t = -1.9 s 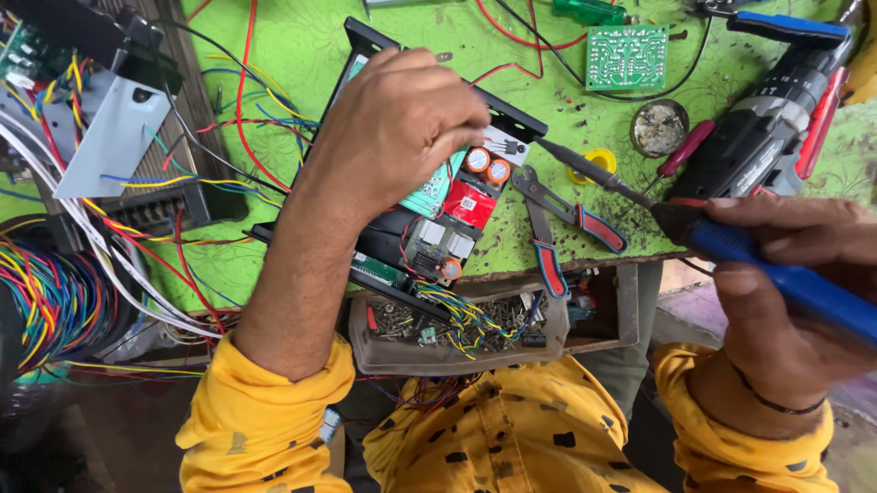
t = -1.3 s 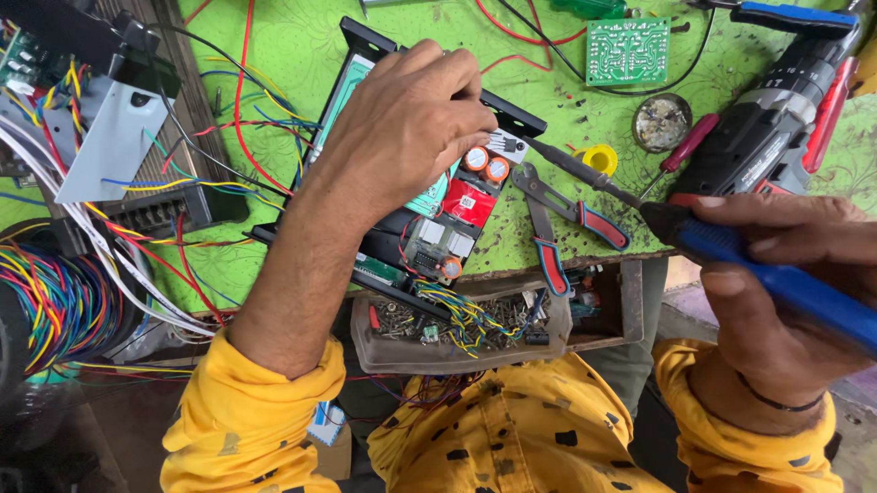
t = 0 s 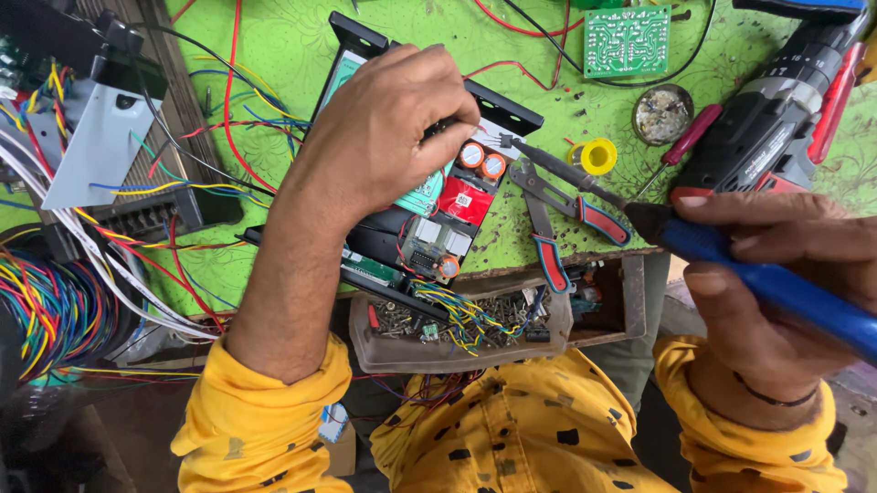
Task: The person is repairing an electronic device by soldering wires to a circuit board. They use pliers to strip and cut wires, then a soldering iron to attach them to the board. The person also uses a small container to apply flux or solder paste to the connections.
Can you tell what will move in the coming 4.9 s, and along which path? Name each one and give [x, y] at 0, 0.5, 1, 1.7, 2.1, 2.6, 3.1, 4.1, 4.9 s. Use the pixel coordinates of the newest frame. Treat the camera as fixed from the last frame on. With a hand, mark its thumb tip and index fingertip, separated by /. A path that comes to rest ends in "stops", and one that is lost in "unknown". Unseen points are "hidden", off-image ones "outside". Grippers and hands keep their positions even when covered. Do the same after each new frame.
blue-handled soldering iron: [692, 240] [673, 235] [664, 231] [664, 231] [678, 241] [797, 249] outside hidden hidden
left hand: [471, 134]/[461, 124] [474, 139]/[465, 128] [474, 143]/[467, 129] [474, 144]/[470, 128] [474, 143]/[470, 129] [472, 143]/[468, 129] [380, 61]/[358, 74] [369, 366]/[363, 362] [380, 199]/[367, 196]
right hand: [702, 260]/[761, 255] [664, 246]/[745, 238] [649, 237]/[721, 234] [645, 242]/[718, 229] [678, 260]/[750, 252] [830, 279]/[842, 290] outside unknown

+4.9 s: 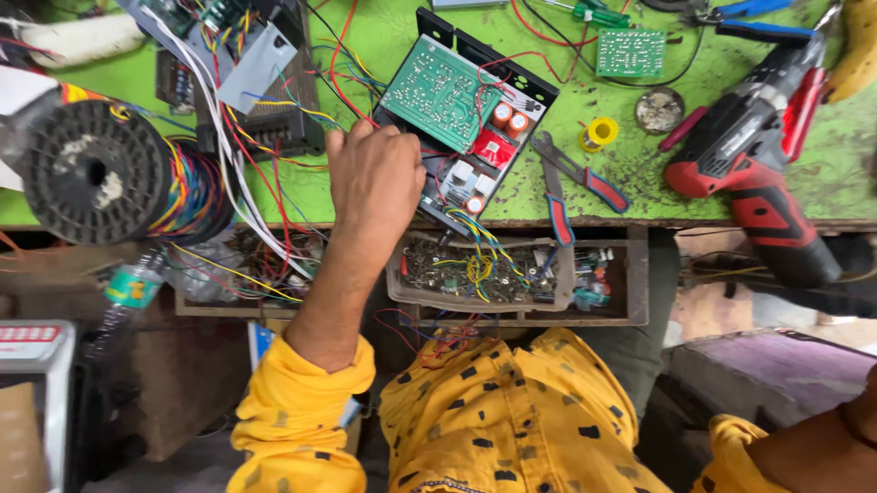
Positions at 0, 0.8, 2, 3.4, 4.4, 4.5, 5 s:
thin red and black twisted lead: [342, 83] [342, 83] [342, 83] [316, 80] [322, 87] [323, 81] [358, 98]
left hand: [428, 170]/[419, 165] [351, 204]/[340, 186] [390, 160]/[376, 150] [311, 61]/[330, 62] [314, 119]/[316, 88] [314, 117]/[316, 83] [342, 103]/[350, 95]
right hand: [868, 286]/[875, 283] [555, 219]/[559, 212] [527, 174]/[537, 170] [528, 169]/[538, 165] [536, 166]/[544, 164] stops

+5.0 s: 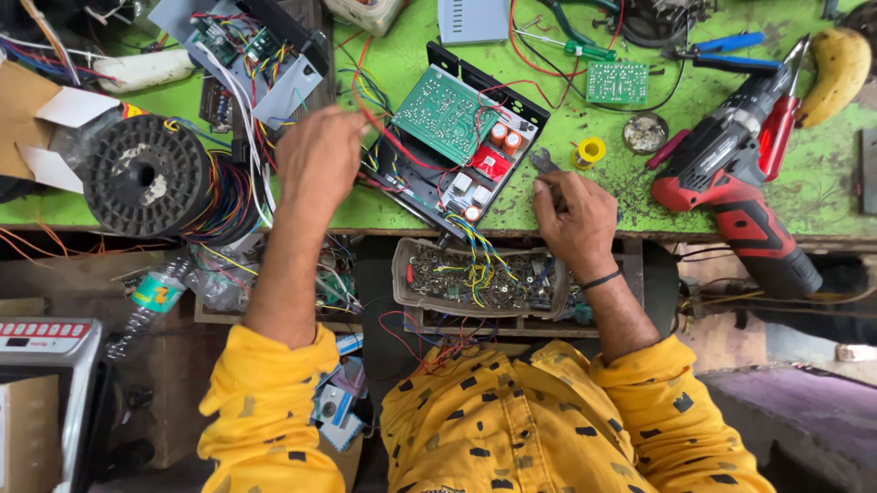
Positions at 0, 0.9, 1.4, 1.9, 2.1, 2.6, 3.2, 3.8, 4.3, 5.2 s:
thin red and black twisted lead: [373, 120] [463, 116] [519, 132] [459, 161] [453, 160] [458, 164] [455, 167] [469, 154] [462, 154] [477, 136]
left hand: [359, 125]/[366, 119] [408, 120]/[412, 108] [509, 161]/[504, 120] [414, 166]/[406, 169] [417, 166]/[409, 166] [418, 169]/[418, 161] [425, 167]/[416, 160] [439, 174]/[434, 169] [443, 171]/[433, 165] [419, 188]/[416, 166]
right hand: [535, 181]/[542, 180] [522, 113]/[531, 108] [539, 126]/[540, 121] [503, 154]/[504, 144] [515, 152]/[520, 146] [500, 157]/[501, 147] [494, 161]/[490, 147] [493, 163]/[488, 148] [478, 152]/[480, 150] [565, 142]/[578, 149]

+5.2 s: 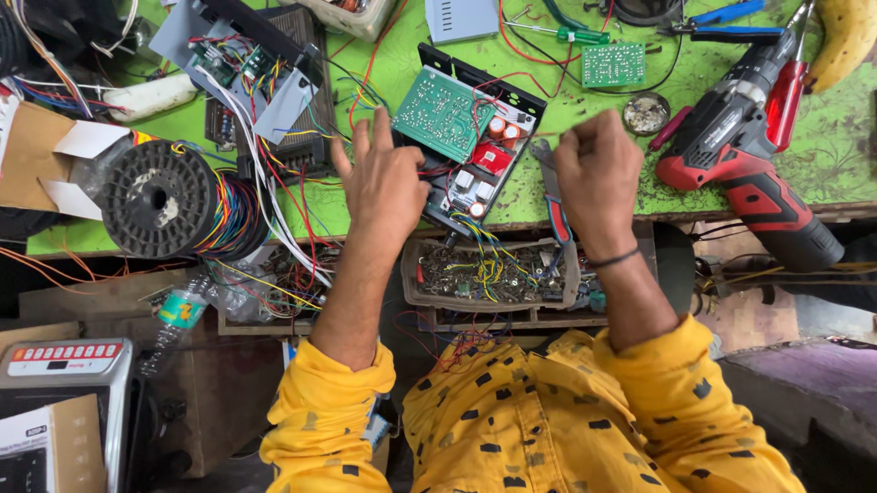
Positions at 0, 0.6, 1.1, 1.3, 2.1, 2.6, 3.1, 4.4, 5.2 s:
thin red and black twisted lead: [477, 130] [484, 111] [480, 118] [482, 115] [476, 131] [478, 149] [485, 125] [480, 137] [480, 130]
left hand: [423, 187]/[419, 165] [430, 192]/[427, 186] [462, 145]/[448, 129] [492, 134]/[467, 88] [427, 148]/[424, 141] [438, 171]/[453, 163] [441, 172]/[433, 164] [435, 184]/[456, 183] [433, 176]/[454, 174]
right hand: [565, 128]/[579, 134] [519, 114]/[513, 103] [507, 123]/[497, 121] [502, 131]/[505, 126] [486, 143]/[472, 119] [479, 151]/[484, 139] [513, 133]/[490, 126] [506, 140]/[501, 136] [493, 131]/[483, 123]

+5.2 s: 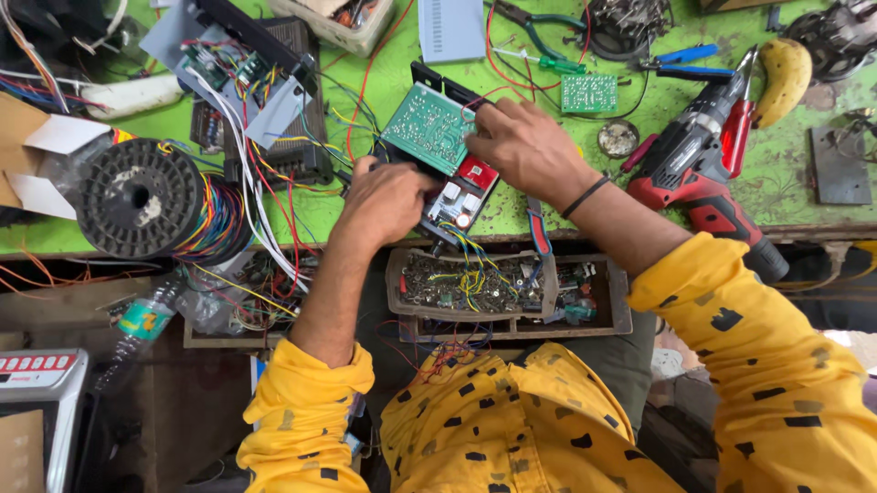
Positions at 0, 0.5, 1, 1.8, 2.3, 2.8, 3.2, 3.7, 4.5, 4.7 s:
red and blue handled wire stripper pliers: [539, 219] [539, 219] [539, 219] [609, 188] [537, 198] [536, 196] [530, 206] [532, 207] stops
thin red and black twisted lead: [463, 148] [478, 124] [497, 118] [512, 135] [526, 155] [532, 158] [534, 168] [536, 172] [538, 181] [537, 181]
left hand: [418, 189]/[439, 188] [444, 162]/[441, 151] [502, 118]/[506, 113] [516, 135]/[517, 133] [524, 160]/[516, 157] [531, 159]/[522, 163] [535, 169]/[531, 171] [537, 175]/[532, 168] [537, 187]/[533, 180] [536, 188]/[530, 184]
right hand: [478, 148]/[469, 141] [504, 124]/[496, 119] [547, 159]/[564, 147] [638, 196]/[598, 174] [524, 247]/[522, 190] [538, 245]/[536, 181] [529, 245]/[527, 194] [531, 230]/[529, 222] [540, 235]/[538, 237] [533, 238]/[538, 234]

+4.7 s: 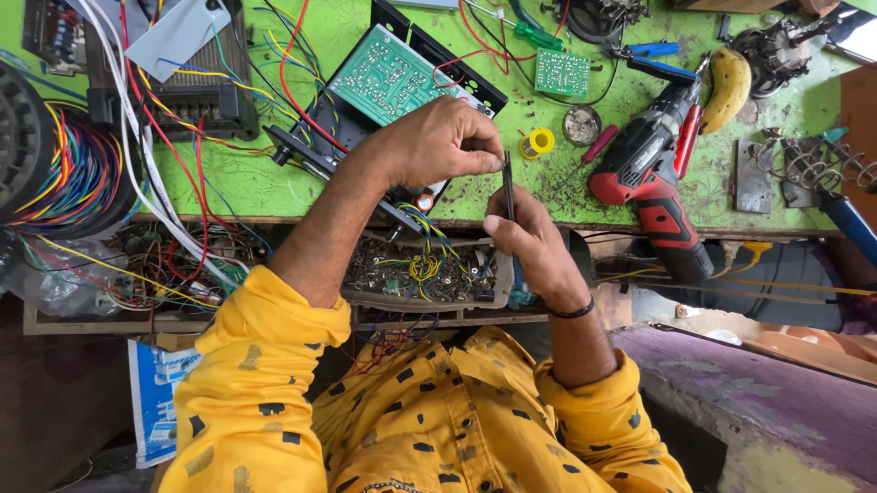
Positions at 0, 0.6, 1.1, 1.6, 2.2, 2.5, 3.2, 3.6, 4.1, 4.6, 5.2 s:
red and blue handled wire stripper pliers: [510, 199] [507, 195] [487, 407] [568, 274] [504, 190] [496, 193] [493, 192] [488, 192] [498, 187] [499, 215] [501, 207]
thin red and black twisted lead: [502, 163] [498, 162] [473, 99] [481, 130] [483, 151] [481, 149] [482, 150] [478, 147] [480, 141] [489, 160] [496, 162]
left hand: [501, 171]/[493, 165] [499, 169]/[489, 163] [477, 80]/[465, 86] [477, 136]/[477, 133] [479, 156]/[476, 155] [481, 156]/[474, 155] [480, 155]/[470, 153] [477, 150]/[463, 152] [477, 143]/[477, 143] [478, 165]/[487, 159] [486, 170]/[496, 160]
right hand: [489, 223]/[492, 218] [484, 218]/[490, 218] [486, 477]/[481, 452] [535, 301]/[535, 286] [481, 211]/[511, 172] [474, 216]/[496, 187] [479, 215]/[493, 196] [465, 225]/[469, 196] [481, 214]/[507, 174] [483, 258]/[475, 220] [480, 238]/[478, 212]

